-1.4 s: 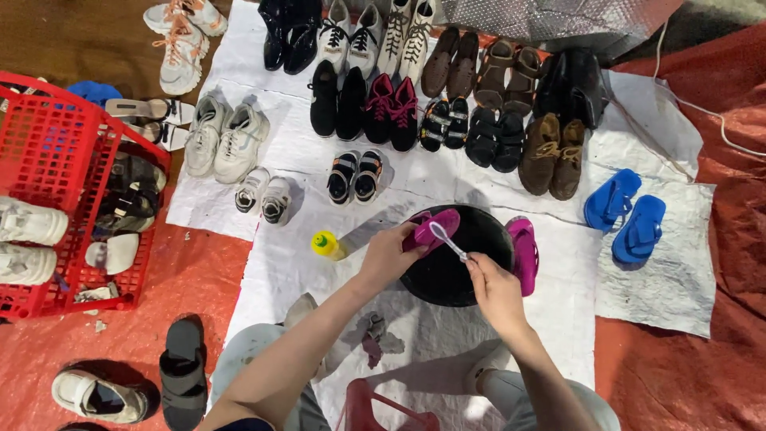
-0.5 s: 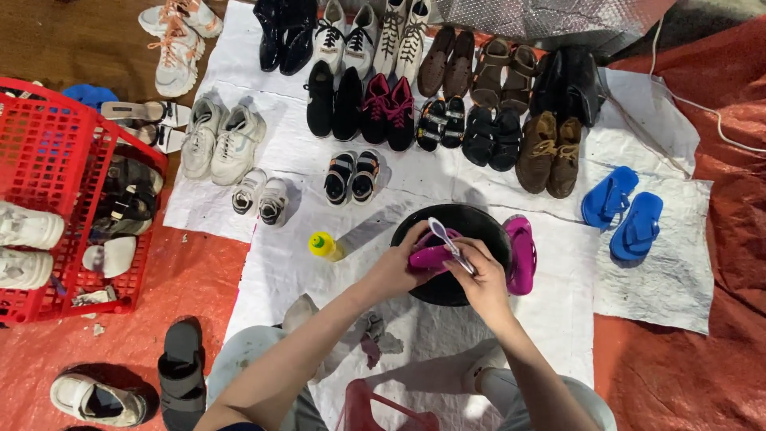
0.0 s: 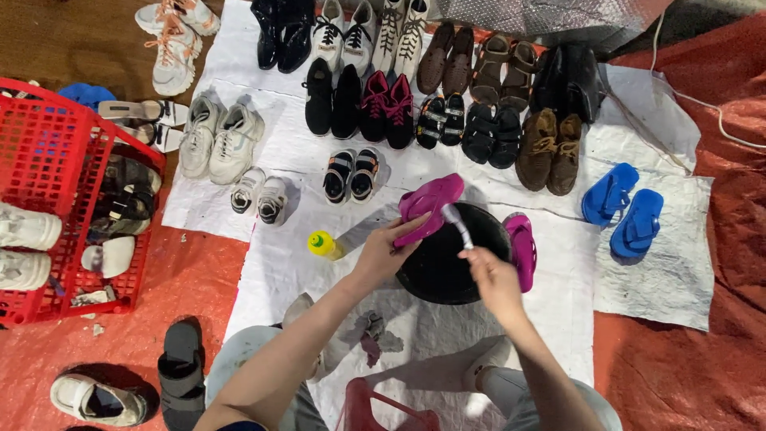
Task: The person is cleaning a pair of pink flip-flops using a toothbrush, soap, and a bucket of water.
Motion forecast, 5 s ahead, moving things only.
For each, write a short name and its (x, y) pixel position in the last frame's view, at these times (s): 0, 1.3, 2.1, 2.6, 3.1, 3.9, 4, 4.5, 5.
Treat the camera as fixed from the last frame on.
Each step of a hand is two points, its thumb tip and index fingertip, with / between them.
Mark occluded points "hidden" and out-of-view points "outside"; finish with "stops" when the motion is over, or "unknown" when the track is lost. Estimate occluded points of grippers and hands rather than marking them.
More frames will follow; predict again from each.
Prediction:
pink flip-flop: (430, 206) (437, 210) (438, 217) (452, 235) (431, 236) (425, 230) (417, 229) (421, 225) (424, 207)
white toothbrush: (461, 229) (472, 225) (515, 226) (535, 227) (499, 218) (472, 229) (459, 237) (485, 227) (482, 228)
left hand: (419, 239)/(431, 213) (414, 236)/(418, 219) (420, 247)/(431, 225) (414, 244)/(367, 179) (434, 259)/(419, 230) (427, 252)/(423, 221) (420, 252)/(430, 230) (435, 256)/(454, 253) (426, 213)/(408, 201)
right hand: (474, 256)/(461, 256) (479, 253)/(467, 255) (512, 236)/(499, 242) (495, 245)/(513, 226) (489, 240)/(477, 236) (481, 251)/(468, 258) (468, 260)/(460, 266) (459, 249)/(454, 252) (452, 255)/(452, 242)

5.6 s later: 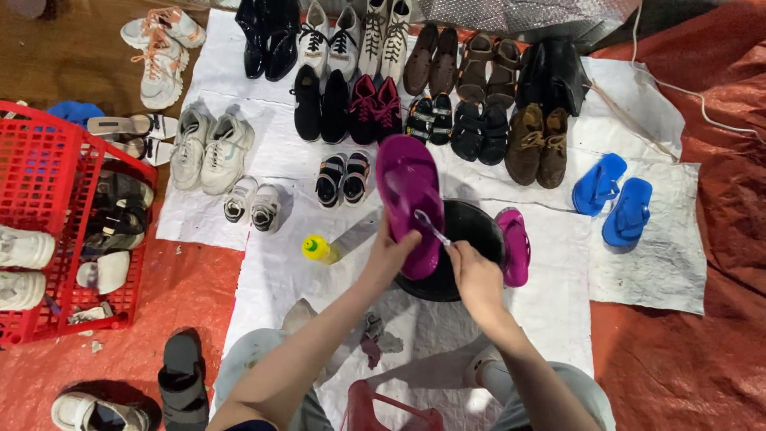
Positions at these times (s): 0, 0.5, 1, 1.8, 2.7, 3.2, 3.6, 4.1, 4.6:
pink flip-flop: (410, 204) (336, 176) (365, 181) (386, 188) (399, 197) (389, 194) (399, 198) (405, 203) (408, 211)
white toothbrush: (436, 231) (447, 248) (439, 271) (425, 255) (422, 242) (422, 241) (429, 236) stops
left hand: (424, 230)/(389, 201) (343, 172)/(319, 179) (338, 177)/(366, 179) (395, 189)/(368, 177) (403, 203)/(379, 187) (385, 199)/(372, 184) (405, 202)/(389, 189) (415, 209)/(387, 191) (420, 209)/(392, 196)
right hand: (449, 248)/(453, 251) (466, 264)/(464, 261) (457, 280)/(455, 276) (445, 282)/(443, 275) (430, 264)/(438, 272) (434, 261)/(437, 278) (439, 255)/(448, 272) (435, 252)/(442, 270) (435, 250)/(442, 268)

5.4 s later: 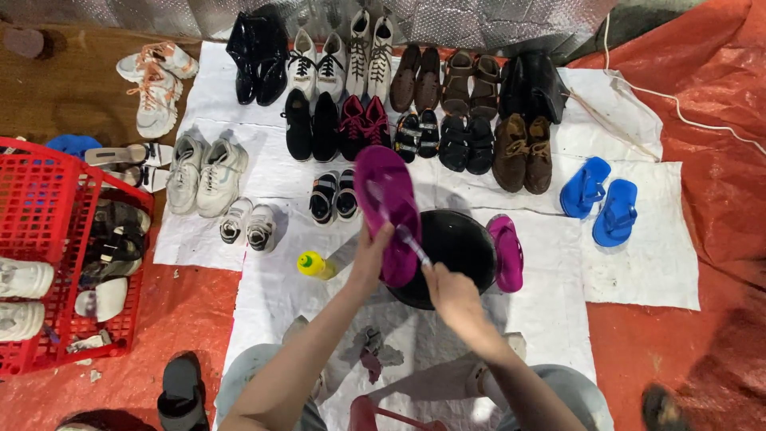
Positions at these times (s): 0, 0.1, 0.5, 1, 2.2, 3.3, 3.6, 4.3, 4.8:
pink flip-flop: (388, 213) (403, 228) (367, 204) (410, 241) (406, 246) (409, 246) (407, 246) (413, 253) (388, 238)
white toothbrush: (415, 247) (421, 244) (436, 252) (437, 253) (459, 237) (449, 233) (464, 217) (439, 224) (438, 261)
left hand: (400, 212)/(374, 200) (417, 230)/(386, 212) (353, 195)/(345, 198) (419, 240)/(399, 219) (401, 254)/(398, 215) (405, 255)/(402, 217) (405, 262)/(399, 219) (414, 263)/(408, 224) (396, 240)/(378, 213)
right hand: (424, 268)/(436, 283) (427, 264)/(435, 279) (456, 276)/(450, 282) (453, 264)/(453, 276) (471, 255)/(476, 265) (470, 255)/(474, 259) (488, 243)/(485, 249) (463, 243)/(464, 251) (460, 268)/(463, 270)

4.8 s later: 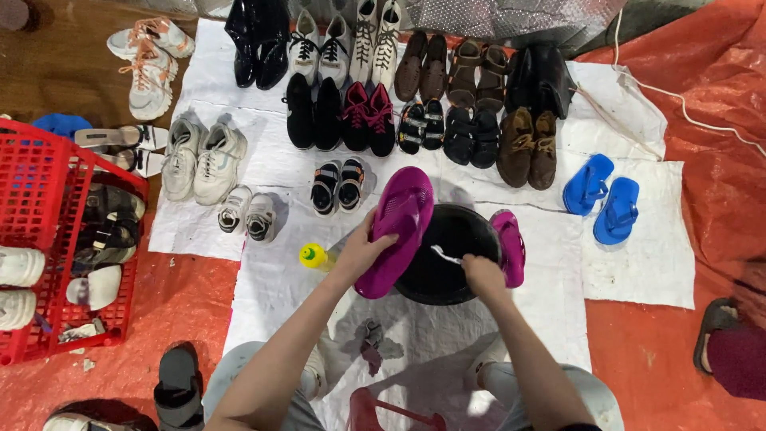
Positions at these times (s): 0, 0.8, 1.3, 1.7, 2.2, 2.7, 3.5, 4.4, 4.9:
pink flip-flop: (396, 231) (403, 240) (393, 261) (321, 220) (351, 228) (356, 211) (429, 239) (406, 225) (434, 264)
white toothbrush: (448, 256) (436, 305) (483, 258) (410, 357) (431, 360) stops
mauve and grey cloth: (371, 346) (371, 346) (371, 346) (371, 346) (375, 341) (402, 301) (443, 224) (466, 274) (486, 231)
left hand: (405, 234)/(386, 205) (414, 243)/(388, 215) (406, 249)/(385, 237) (309, 211)/(306, 209) (336, 212)/(350, 218) (356, 213)/(343, 196) (449, 252)/(409, 218) (399, 220)/(388, 206) (446, 271)/(436, 237)
right hand: (462, 262)/(466, 264) (458, 303)/(457, 306) (489, 278)/(492, 264) (425, 348)/(431, 362) (382, 365)/(377, 348) (421, 311)/(415, 295) (429, 253)/(429, 221) (477, 283)/(474, 260) (464, 242)/(470, 224)

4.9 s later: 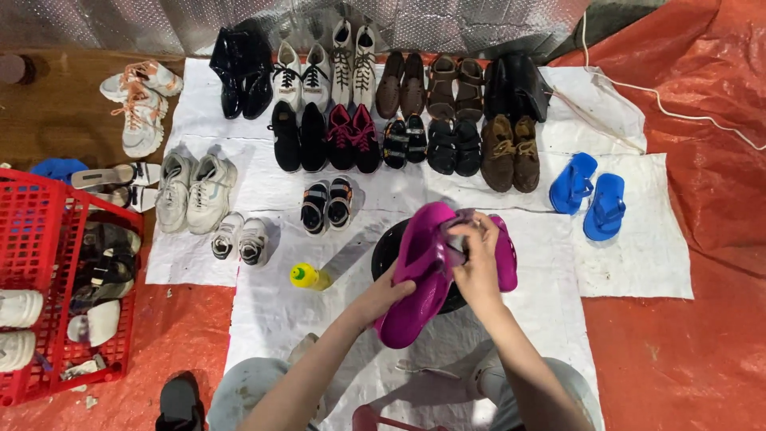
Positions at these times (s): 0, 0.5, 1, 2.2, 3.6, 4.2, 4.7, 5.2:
pink flip-flop: (419, 274) (408, 301) (412, 296) (420, 285) (398, 250) (396, 245) (392, 223) (398, 253)
mauve and grey cloth: (456, 238) (463, 249) (456, 251) (466, 234) (447, 264) (391, 300) (424, 286) (454, 256)
left hand: (429, 280)/(420, 248) (433, 316)/(421, 277) (429, 312)/(425, 274) (430, 293)/(429, 263) (376, 225)/(391, 228) (378, 245)/(394, 235) (348, 223)/(363, 223) (409, 259)/(387, 232)
right hand: (447, 251)/(450, 232) (464, 256)/(453, 229) (456, 260)/(446, 237) (459, 231)/(458, 208) (455, 255)/(457, 238) (399, 312)/(403, 269) (426, 295)/(421, 256) (459, 260)/(462, 245)

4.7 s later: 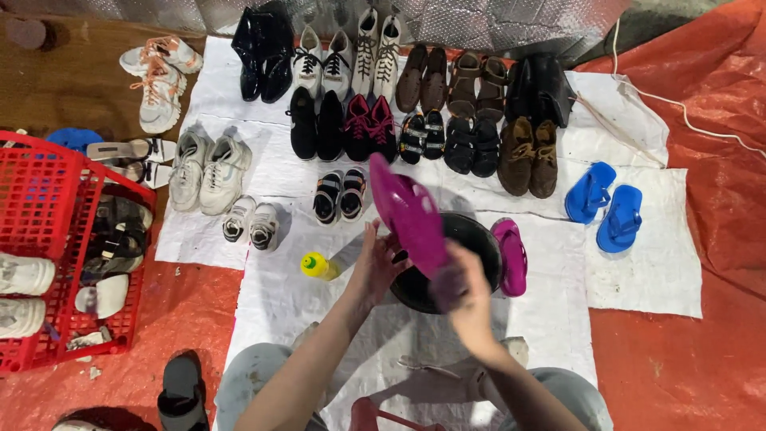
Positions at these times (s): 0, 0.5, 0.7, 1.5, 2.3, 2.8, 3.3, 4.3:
pink flip-flop: (409, 219) (413, 250) (432, 267) (453, 281) (438, 263) (452, 284) (415, 233) (405, 233)
mauve and grey cloth: (448, 286) (477, 258) (460, 267) (514, 234) (483, 281) (506, 238) (394, 287) (422, 263)
left hand: (367, 217)/(379, 217) (426, 257)/(403, 228) (445, 286)/(429, 253) (447, 309)/(452, 262) (447, 293)/(437, 270) (460, 289)/(453, 276) (382, 235)/(409, 235) (383, 224)/(393, 228)
right hand: (439, 294)/(437, 254) (475, 261)/(478, 246) (471, 259)/(473, 232) (516, 223)/(504, 229) (464, 285)/(475, 249) (515, 228)/(516, 201) (411, 307)/(393, 292) (425, 275)/(422, 259)

